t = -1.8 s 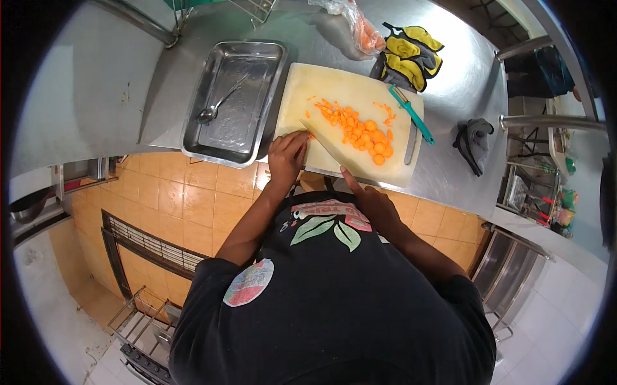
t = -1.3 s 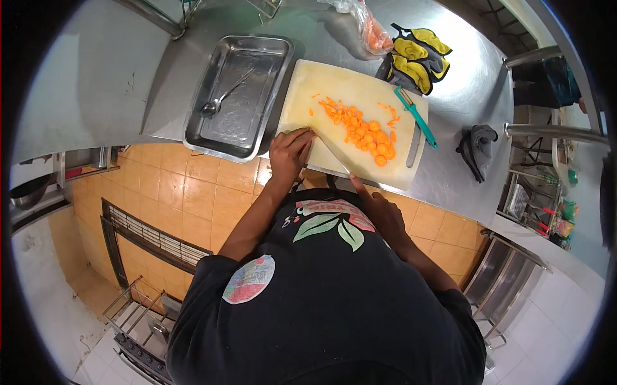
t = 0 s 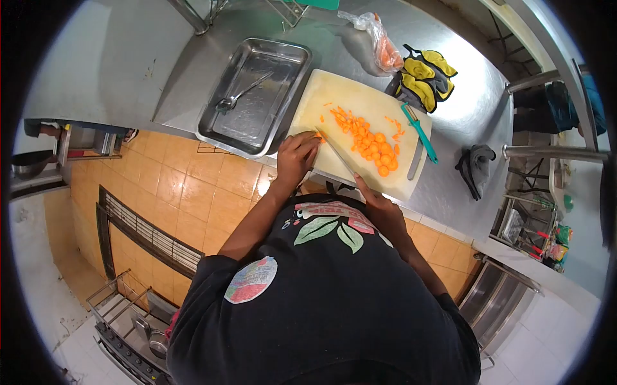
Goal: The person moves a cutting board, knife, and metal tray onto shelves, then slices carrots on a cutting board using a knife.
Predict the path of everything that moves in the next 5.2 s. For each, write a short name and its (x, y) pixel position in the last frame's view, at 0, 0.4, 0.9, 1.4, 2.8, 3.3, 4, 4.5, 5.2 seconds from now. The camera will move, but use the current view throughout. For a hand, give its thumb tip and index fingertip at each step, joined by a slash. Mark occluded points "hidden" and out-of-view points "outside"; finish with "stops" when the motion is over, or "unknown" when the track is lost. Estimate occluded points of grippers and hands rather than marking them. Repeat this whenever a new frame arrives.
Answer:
large kitchen knife: (346, 162) (351, 161) (343, 162) (342, 162) (349, 169) (353, 172) (361, 168) (370, 166) (369, 167)
left hand: (316, 147)/(318, 139) (317, 145)/(316, 137) (315, 146)/(315, 138) (314, 145)/(315, 138) (314, 145)/(314, 138) (315, 141)/(313, 133) (325, 150)/(324, 143) (325, 148)/(321, 143) (323, 149)/(331, 142)
right hand: (369, 205)/(358, 176) (374, 206)/(365, 175) (367, 204)/(357, 175) (369, 203)/(356, 176) (370, 203)/(362, 175) (378, 216)/(372, 186) (383, 211)/(377, 182) (388, 209)/(384, 180) (388, 211)/(384, 181)

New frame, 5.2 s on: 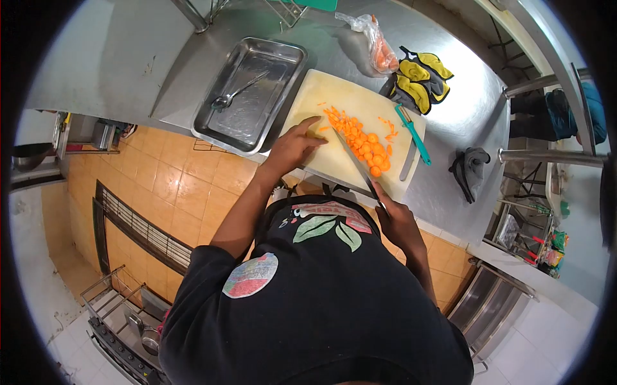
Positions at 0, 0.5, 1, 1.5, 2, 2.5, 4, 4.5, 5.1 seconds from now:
large kitchen knife: (361, 167) (359, 165) (353, 163) (342, 156) (341, 158) (342, 159) (348, 169) (350, 166) (359, 166)
left hand: (315, 148)/(323, 142) (317, 147)/(321, 138) (319, 144)/(313, 130) (311, 141)/(308, 128) (312, 141)/(307, 128) (312, 141)/(312, 127) (306, 145)/(307, 136) (307, 147)/(310, 139) (307, 139)/(304, 135)
right hand: (378, 211)/(375, 180) (377, 208)/(374, 178) (373, 203)/(367, 173) (364, 199)/(356, 169) (362, 198)/(353, 170) (364, 196)/(353, 169) (371, 209)/(361, 180) (371, 207)/(363, 177) (375, 207)/(370, 177)

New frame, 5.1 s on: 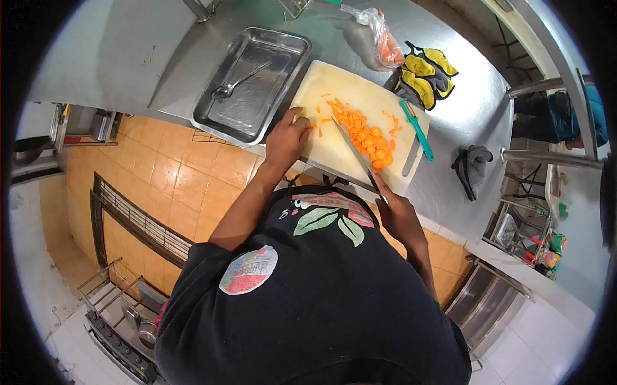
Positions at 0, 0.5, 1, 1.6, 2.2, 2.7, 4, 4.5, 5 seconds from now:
large kitchen knife: (362, 160) (341, 161) (337, 160) (335, 157) (365, 163) (357, 155) (349, 164) (373, 158) (363, 167)
small bunch of carrot pieces: (316, 129) (314, 128) (310, 127) (310, 125) (322, 124) hidden (319, 127) (319, 127) (330, 130)
left hand: (310, 131)/(307, 127) (305, 135)/(303, 129) (304, 135)/(303, 129) (304, 134)/(303, 129) (317, 126)/(315, 116) (323, 124)/(323, 120) (307, 120)/(304, 115) (316, 121)/(316, 115) (323, 134)/(321, 131)
right hand: (378, 202)/(374, 172) (362, 202)/(355, 171) (358, 199)/(350, 169) (358, 196)/(348, 167) (382, 206)/(379, 177) (376, 195)/(369, 163) (371, 209)/(366, 177) (391, 200)/(387, 170) (382, 210)/(377, 179)

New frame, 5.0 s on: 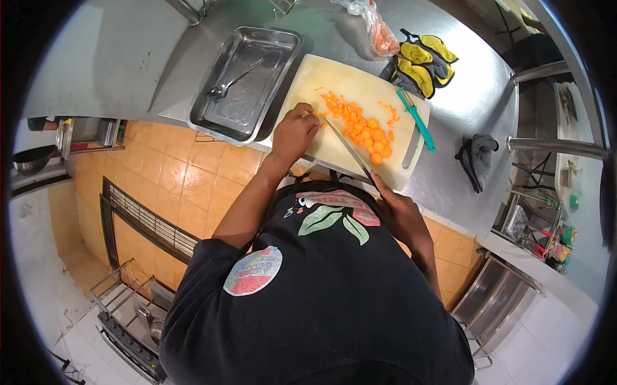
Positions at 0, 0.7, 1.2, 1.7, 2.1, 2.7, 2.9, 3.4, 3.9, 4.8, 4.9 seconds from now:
large kitchen knife: (359, 160) (351, 162) (365, 169) (396, 155) (374, 162) (378, 161) (373, 163) (366, 170) (365, 173) (383, 161) (383, 157)
left hand: (318, 128)/(316, 125) (317, 128)/(316, 125) (323, 131)/(321, 123) (339, 139)/(337, 133) (332, 146)/(344, 135) (324, 143)/(326, 134) (327, 144)/(329, 136) (326, 144)/(327, 138) (326, 144)/(328, 139) (323, 104)/(327, 97) (323, 104)/(326, 98)
right hand: (379, 204)/(373, 172) (372, 205)/(363, 173) (388, 215)/(384, 183) (409, 203)/(407, 176) (397, 205)/(389, 179) (400, 207)/(397, 180) (397, 208)/(393, 183) (390, 209)/(385, 183) (382, 212)/(377, 187) (407, 210)/(403, 182) (408, 210)/(405, 182)

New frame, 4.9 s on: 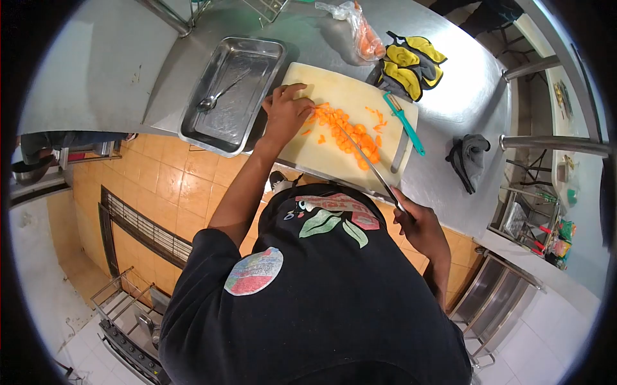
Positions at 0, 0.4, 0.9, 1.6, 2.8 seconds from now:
large kitchen knife: (369, 164) (370, 170) (377, 169) (326, 165) (320, 165)
small bunch of carrot pieces: (307, 132) (307, 132) (307, 132) (307, 132) (288, 137)
left hand: (309, 112)/(312, 106) (320, 118)/(319, 111) (320, 115)/(320, 111) (266, 146)/(260, 146) (293, 144)/(291, 138)
right hand: (396, 215)/(392, 187) (396, 210)/(390, 183) (404, 211)/(397, 186) (357, 191)/(343, 169) (341, 208)/(334, 178)

